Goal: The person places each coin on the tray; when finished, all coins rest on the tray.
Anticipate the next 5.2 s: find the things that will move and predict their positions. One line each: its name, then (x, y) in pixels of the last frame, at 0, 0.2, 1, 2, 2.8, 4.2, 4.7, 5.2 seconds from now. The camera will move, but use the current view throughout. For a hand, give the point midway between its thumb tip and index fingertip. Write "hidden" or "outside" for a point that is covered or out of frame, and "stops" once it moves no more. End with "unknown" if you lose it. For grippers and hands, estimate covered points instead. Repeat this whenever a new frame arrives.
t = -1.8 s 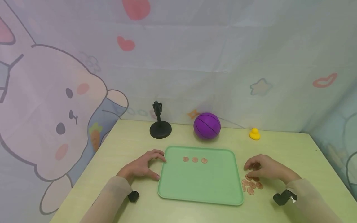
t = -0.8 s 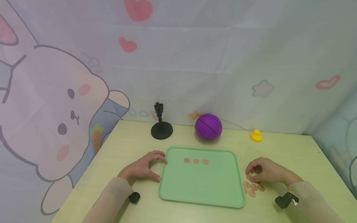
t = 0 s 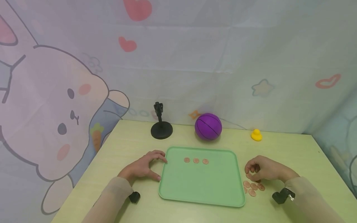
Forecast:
copper coin: (249, 176) (248, 175) (249, 175) (248, 170) (247, 169) (228, 158) (206, 162) (190, 167)
right hand: (242, 172) (243, 172) (243, 172) (240, 168) (239, 167) (223, 155) (202, 159) (191, 165)

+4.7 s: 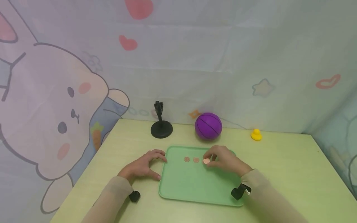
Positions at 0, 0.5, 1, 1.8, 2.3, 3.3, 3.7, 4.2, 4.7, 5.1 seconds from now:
copper coin: (206, 161) (190, 166) (187, 169) stops
right hand: (202, 159) (191, 164) (185, 166) (184, 164) (203, 156) (244, 170) (252, 175) stops

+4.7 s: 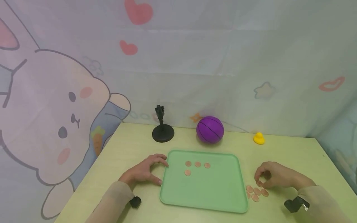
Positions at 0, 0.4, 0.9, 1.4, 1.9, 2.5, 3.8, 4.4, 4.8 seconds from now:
copper coin: (259, 183) (259, 183) (259, 183) (258, 181) (256, 178) (255, 175) (256, 175) (237, 164) (219, 166)
right hand: (253, 179) (253, 179) (253, 179) (252, 177) (250, 174) (247, 172) (247, 172) (231, 162) (214, 164)

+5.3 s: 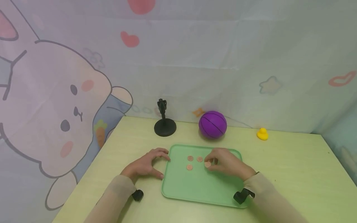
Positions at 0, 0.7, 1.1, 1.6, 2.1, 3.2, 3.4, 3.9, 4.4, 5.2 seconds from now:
copper coin: (208, 164) (201, 167) stops
right hand: (203, 162) (201, 165) (198, 165) (196, 163) (205, 159) (248, 168) (253, 175) (258, 180) stops

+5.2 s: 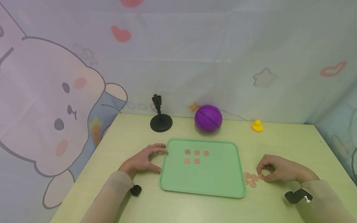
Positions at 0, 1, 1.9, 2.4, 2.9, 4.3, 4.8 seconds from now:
copper coin: (261, 177) (261, 178) (241, 158) (220, 158) (211, 161) (208, 162) (207, 161)
right hand: (254, 172) (255, 173) (233, 156) (214, 155) (207, 158) stops

